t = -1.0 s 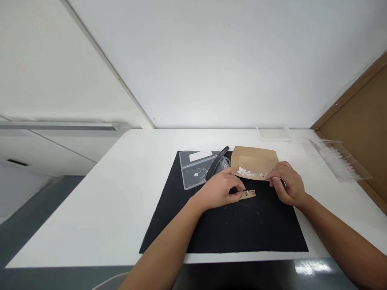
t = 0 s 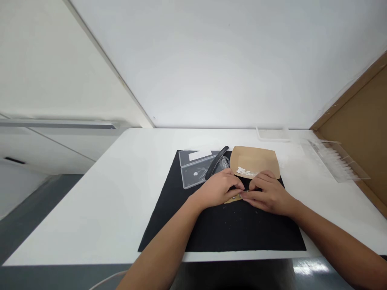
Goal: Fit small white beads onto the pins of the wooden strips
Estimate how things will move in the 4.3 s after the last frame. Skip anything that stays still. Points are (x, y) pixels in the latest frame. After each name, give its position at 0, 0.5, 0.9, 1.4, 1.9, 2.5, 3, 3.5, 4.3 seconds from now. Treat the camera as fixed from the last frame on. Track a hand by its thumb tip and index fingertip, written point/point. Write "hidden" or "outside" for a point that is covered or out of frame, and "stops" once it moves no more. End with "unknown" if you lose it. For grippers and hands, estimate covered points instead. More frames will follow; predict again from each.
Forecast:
left hand: (242, 192)/(244, 194) (243, 191)/(243, 192) (242, 190)/(243, 191) (242, 187)/(243, 190) (243, 193)/(245, 196) (241, 192)/(241, 194) (239, 191)/(239, 194) (238, 189)/(238, 193) (245, 183)/(245, 187)
right hand: (248, 196)/(244, 197) (246, 195)/(248, 198) (246, 194)/(248, 197) (248, 195)/(245, 197) (248, 194)/(252, 199) (249, 192)/(250, 197) (249, 191)/(252, 197) (249, 191)/(251, 196) (247, 191)/(249, 185)

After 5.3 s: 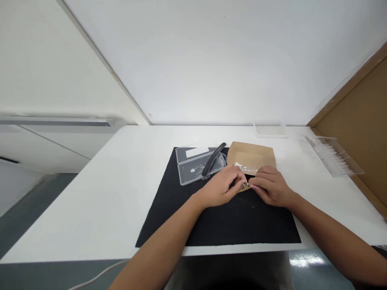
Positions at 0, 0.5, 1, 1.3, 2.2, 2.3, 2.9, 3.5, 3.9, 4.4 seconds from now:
left hand: (244, 180)/(243, 185) (234, 169)/(235, 176) (235, 171)/(235, 179) (239, 175)/(237, 180) (234, 166)/(230, 170) (234, 166)/(231, 170) (232, 163)/(231, 164) (232, 165)/(230, 167) (232, 164)/(229, 166) (230, 164)/(228, 164)
right hand: (252, 185)/(249, 186) (256, 180)/(251, 183) (257, 180)/(253, 180) stops

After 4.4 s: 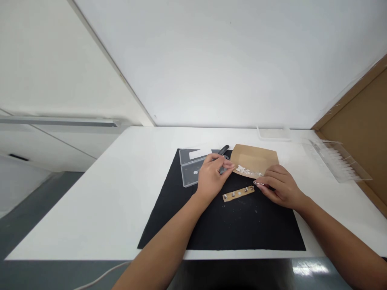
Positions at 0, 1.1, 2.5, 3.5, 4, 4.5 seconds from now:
small white bead: (255, 182) (254, 182) (254, 184) (250, 186) (251, 187) (247, 189)
left hand: (233, 166)/(231, 166) (234, 165)/(230, 172) (236, 168)/(243, 163) (253, 191)/(252, 185) (252, 190)/(253, 187) (246, 190)/(246, 189)
right hand: (259, 185)/(257, 183) (259, 185)/(256, 183) (258, 186)/(255, 185) (256, 187)/(251, 186) (255, 188)/(252, 187) (251, 194)/(248, 188)

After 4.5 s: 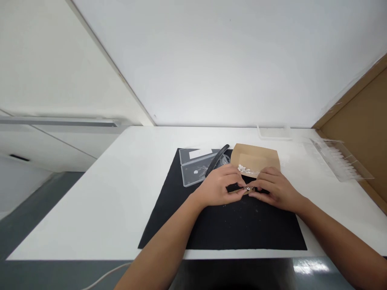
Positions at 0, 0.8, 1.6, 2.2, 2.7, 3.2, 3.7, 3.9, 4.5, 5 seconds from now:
left hand: (246, 190)/(247, 189) (244, 194)/(244, 194) (240, 194)/(241, 195) (237, 194)/(240, 194) (238, 193)/(239, 191) (238, 191)/(239, 193) (237, 193)/(238, 194) (237, 194)/(238, 195) stops

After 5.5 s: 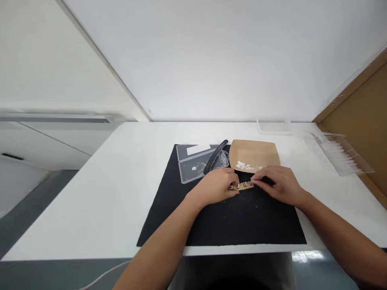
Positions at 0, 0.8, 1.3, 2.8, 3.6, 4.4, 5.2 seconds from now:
left hand: (235, 192)/(236, 188) (254, 188)/(253, 183) (253, 184)/(252, 182) (245, 191)/(242, 183) (245, 191)/(244, 183) (247, 194)/(246, 184) (248, 193)/(248, 185)
right hand: (256, 180)/(255, 179) (256, 185)/(257, 183) (259, 182)/(257, 181) (255, 183)/(255, 184) (255, 184)/(255, 185) (296, 147)/(295, 147) (290, 158)/(290, 160)

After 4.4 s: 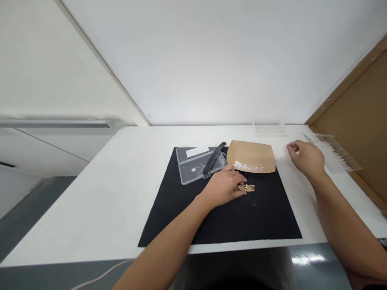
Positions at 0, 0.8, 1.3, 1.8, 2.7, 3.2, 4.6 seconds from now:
left hand: (245, 193)/(244, 183) (246, 192)/(245, 184) (247, 192)/(246, 184) (247, 192)/(245, 184) (250, 199)/(243, 182) stops
right hand: (290, 147)/(289, 148) (285, 158)/(285, 160) (283, 160)/(283, 160) (286, 160)/(288, 162) (287, 157)/(288, 161) (289, 156)/(288, 154) (290, 160)/(290, 162)

